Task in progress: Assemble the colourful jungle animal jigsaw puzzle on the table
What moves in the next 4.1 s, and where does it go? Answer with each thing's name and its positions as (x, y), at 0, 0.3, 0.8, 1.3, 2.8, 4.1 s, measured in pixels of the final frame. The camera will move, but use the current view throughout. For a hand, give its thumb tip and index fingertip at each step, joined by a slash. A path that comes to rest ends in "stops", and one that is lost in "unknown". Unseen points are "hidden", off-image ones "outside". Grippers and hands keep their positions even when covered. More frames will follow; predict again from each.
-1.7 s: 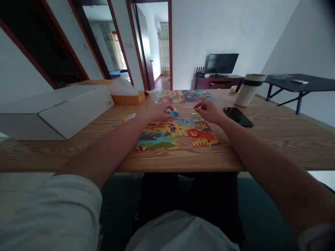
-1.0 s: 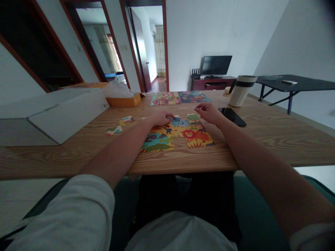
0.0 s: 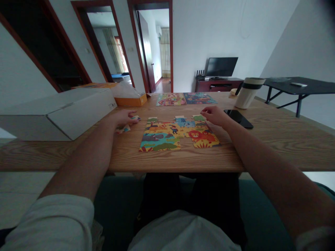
red, blue and orange jigsaw piece: (135, 119) (136, 115) (155, 113) (160, 116) (170, 117) (171, 119)
left hand: (138, 122)/(138, 115) (141, 119)/(140, 111) (153, 115)/(149, 113) (156, 117)/(156, 113) (169, 115)/(173, 112) (173, 121)/(175, 118)
right hand: (202, 113)/(201, 115) (201, 115)/(201, 117) (200, 116)/(199, 118) (200, 117)/(199, 119) stops

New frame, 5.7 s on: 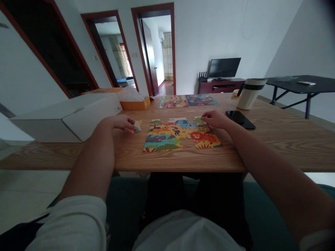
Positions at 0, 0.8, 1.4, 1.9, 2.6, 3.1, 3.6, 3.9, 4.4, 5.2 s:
pale multicoloured jigsaw piece: (136, 128) (164, 117) (164, 121) stops
green and pale blue jigsaw piece: hidden hidden hidden hidden (227, 128) (227, 128) (227, 128) (230, 128) (213, 121) (188, 141)
left hand: (137, 130)/(133, 129) (163, 119)/(165, 114) (164, 121)/(163, 121) (166, 124)/(165, 122) (140, 124)/(137, 118) (140, 125)/(137, 119) (144, 125)/(141, 117) (144, 124)/(143, 115) stops
right hand: (202, 119)/(202, 121) (201, 121)/(201, 123) (201, 121)/(201, 124) (201, 121)/(201, 124) (210, 114)/(209, 116) (219, 124)/(220, 120) (222, 128)/(222, 125) (221, 127)/(219, 124) (215, 118)/(210, 111) (187, 136)/(181, 130)

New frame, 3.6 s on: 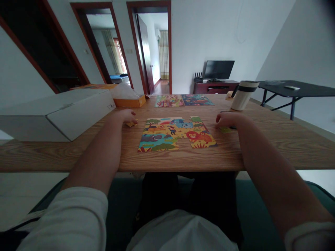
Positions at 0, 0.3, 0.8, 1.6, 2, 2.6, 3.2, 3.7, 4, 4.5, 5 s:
yellow jigsaw piece: (130, 124) (134, 124) (135, 124) (136, 124) (146, 119) (180, 139) (182, 141) stops
green and pale blue jigsaw piece: (226, 130) (225, 128) (209, 121) (185, 141) (192, 135) (196, 128) stops
left hand: (139, 124)/(136, 116) (139, 123)/(138, 114) (138, 123)/(139, 113) (140, 123)/(140, 114) (148, 113)/(150, 108) (182, 133)/(183, 133) (185, 151)/(188, 139) (188, 148)/(188, 139) (190, 149)/(190, 142) (185, 149)/(187, 145) unknown
right hand: (217, 128)/(217, 125) (216, 127)/(214, 124) (210, 118)/(205, 111) (183, 135)/(177, 130) (191, 130)/(183, 125) (197, 124)/(193, 126) stops

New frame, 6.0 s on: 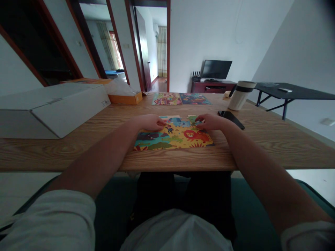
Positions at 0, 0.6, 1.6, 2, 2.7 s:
green and pale blue jigsaw piece: (196, 123) (193, 117) (187, 117) (185, 118) (185, 119)
right hand: (197, 128)/(195, 123) (193, 120)/(195, 115) (183, 119)/(186, 116) (188, 120)/(182, 118) (183, 119)/(179, 118)

